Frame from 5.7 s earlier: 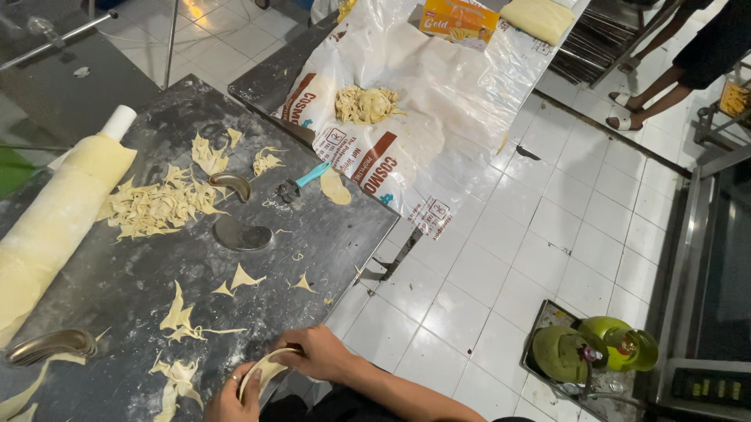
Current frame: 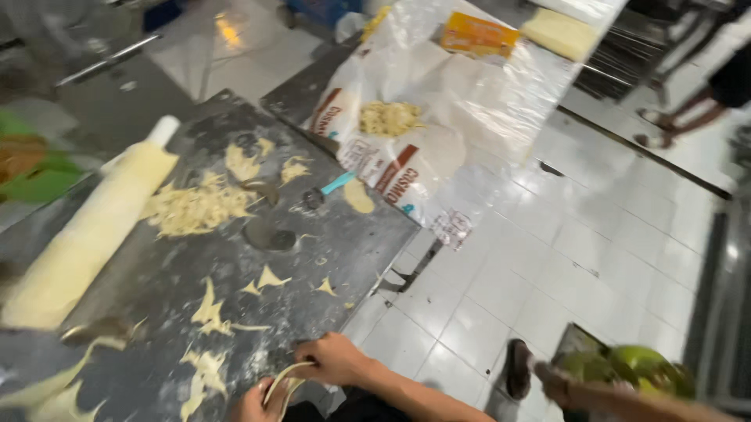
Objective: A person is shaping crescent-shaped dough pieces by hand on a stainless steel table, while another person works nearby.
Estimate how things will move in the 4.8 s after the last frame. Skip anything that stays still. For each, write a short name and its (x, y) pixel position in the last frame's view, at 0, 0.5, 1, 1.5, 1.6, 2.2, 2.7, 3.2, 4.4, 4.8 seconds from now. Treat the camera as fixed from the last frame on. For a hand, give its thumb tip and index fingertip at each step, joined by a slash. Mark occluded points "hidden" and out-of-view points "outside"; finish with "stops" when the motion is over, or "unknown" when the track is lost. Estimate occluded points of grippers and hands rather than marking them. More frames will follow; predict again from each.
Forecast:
dough-lined crescent mold: (285, 380) (291, 360) (275, 360) (252, 363) (251, 362) (277, 353) (274, 351) (264, 359) (251, 358) (257, 347)
left hand: (290, 375)/(291, 403) (281, 371)/(276, 364) (255, 383)/(257, 369) (228, 387)/(232, 370) (227, 387)/(230, 371) (250, 372)/(246, 358) (290, 368)/(287, 357) (282, 369)/(281, 363) (292, 370)/(279, 369) (287, 371)/(274, 379)
right hand: (288, 373)/(306, 371) (306, 352)/(312, 357) (303, 350)/(293, 345) (295, 358)/(271, 344) (292, 354)/(271, 342) (301, 329)/(289, 359) (298, 336)/(287, 356) (281, 346)/(273, 362) (286, 346)/(275, 356) (292, 344)/(278, 341)

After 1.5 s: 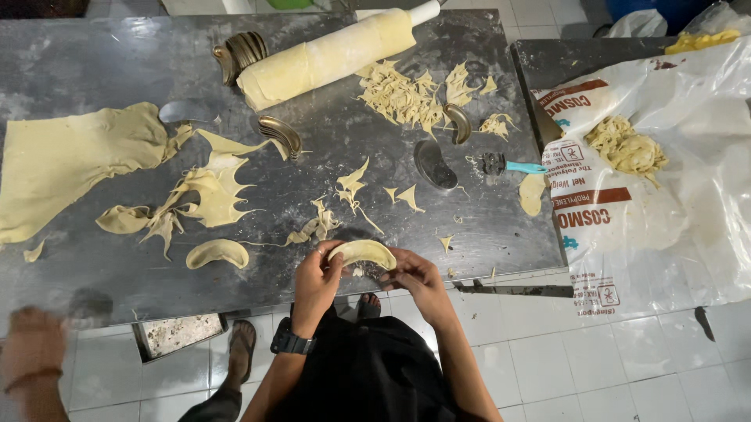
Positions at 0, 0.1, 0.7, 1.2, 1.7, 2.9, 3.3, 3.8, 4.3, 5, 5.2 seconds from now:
dough-lined crescent mold: (363, 251) (363, 250) (384, 259) (381, 256) (377, 257) (366, 247) (375, 243) (372, 242) (384, 237) (355, 260) (360, 266)
left hand: (337, 254)/(345, 243) (337, 253)/(345, 243) (366, 258)/(367, 245) (394, 281)/(394, 271) (392, 278)/(391, 271) (396, 285)/(386, 275) (393, 282)/(378, 279) (387, 276)/(377, 274) (384, 276)/(375, 275) (330, 250)/(348, 225) (337, 250)/(347, 228)
right hand: (394, 275)/(384, 249) (395, 270)/(384, 247) (408, 255)/(383, 270) (399, 259)/(381, 266) (392, 257)/(377, 264) (391, 259)/(377, 259) (394, 261)/(385, 250) (395, 260)/(387, 249) (389, 262)/(379, 253) (403, 250)/(382, 243) (381, 245)/(386, 212)

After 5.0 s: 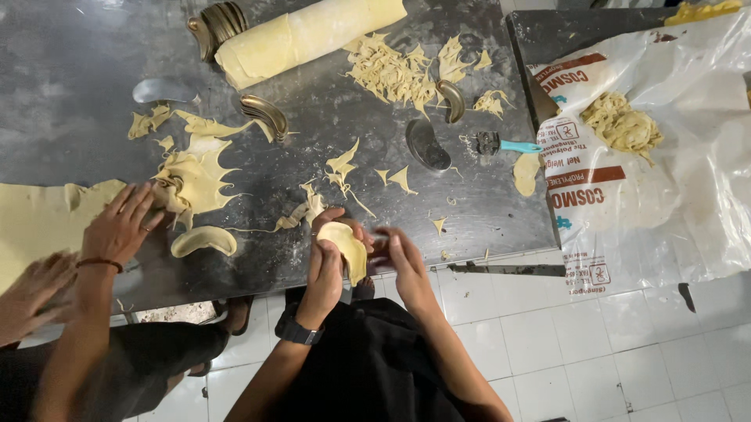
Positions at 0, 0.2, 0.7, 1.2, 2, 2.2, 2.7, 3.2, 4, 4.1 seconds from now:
dough-lined crescent mold: (346, 247) (351, 253) (331, 235) (323, 233) (259, 221) (271, 225) (299, 234) (345, 179) (297, 226) (295, 227)
left hand: (319, 238)/(338, 211) (327, 237)/(337, 213) (319, 233)/(319, 224) (300, 213)/(303, 201) (207, 153)/(228, 146) (278, 153)/(251, 125) (284, 122)/(276, 104) (286, 203)/(276, 168) (272, 206)/(274, 211) (267, 212)/(273, 210)
right hand: (396, 235)/(374, 228) (372, 231)/(377, 197) (350, 245)/(344, 233) (330, 225)/(336, 222) (266, 215)/(249, 224) (277, 220)/(271, 216) (303, 223)/(282, 220) (354, 197)/(334, 184) (311, 230)/(298, 231) (309, 225)/(296, 234)

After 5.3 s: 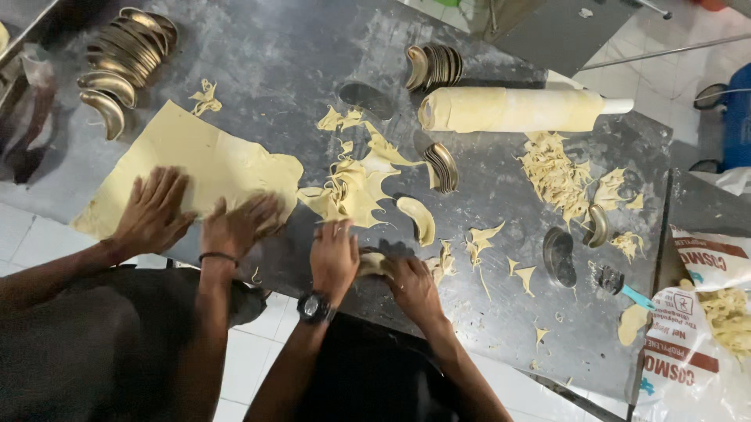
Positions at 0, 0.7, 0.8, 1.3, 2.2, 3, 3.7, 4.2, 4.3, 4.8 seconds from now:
dough-lined crescent mold: (374, 264) (402, 264) (402, 264) (400, 264) (412, 242) (420, 251) stops
ragged dough offcut: (360, 191) (376, 195) (374, 206) (366, 217) (341, 238) (313, 261) (322, 273) (333, 267) (342, 266) (384, 250)
left hand: (354, 231)/(350, 221) (369, 241)/(364, 237) (374, 249)/(359, 245) (351, 216)/(342, 227) (326, 280)/(276, 272) (266, 295)/(259, 289) (296, 270)/(287, 251) (283, 238)/(290, 232) (286, 233)/(296, 232) (288, 185)/(303, 187)
right hand: (383, 276)/(390, 264) (456, 306)/(457, 290) (461, 309)/(463, 293) (423, 276)/(425, 265) (405, 251)/(406, 240) (328, 292)/(317, 269) (343, 282)/(336, 271) (390, 305)/(385, 295) (405, 303)/(396, 294) (468, 308)/(461, 297)

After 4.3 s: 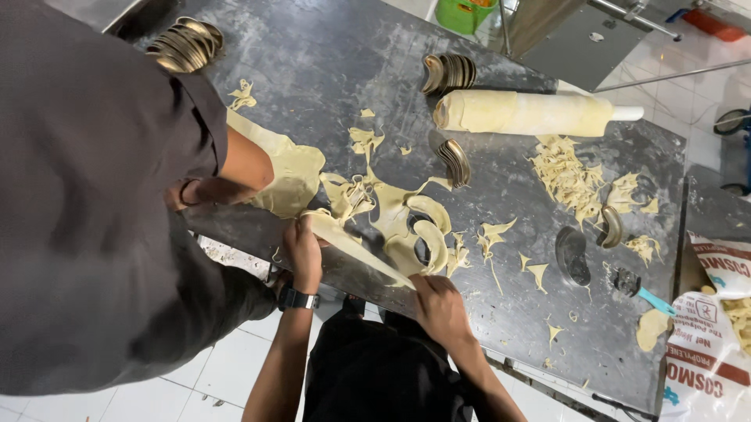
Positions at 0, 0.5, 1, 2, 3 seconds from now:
ragged dough offcut: (358, 250) (398, 237) (503, 293) (462, 262) (460, 307)
left hand: (307, 215)/(316, 217) (311, 174)/(324, 177) (440, 264)/(427, 224) (464, 253)/(452, 251) (451, 331)/(451, 320)
right hand: (417, 290)/(409, 282) (479, 297)/(472, 287) (554, 301)/(550, 289) (459, 259)/(451, 272) (483, 268)/(460, 283)

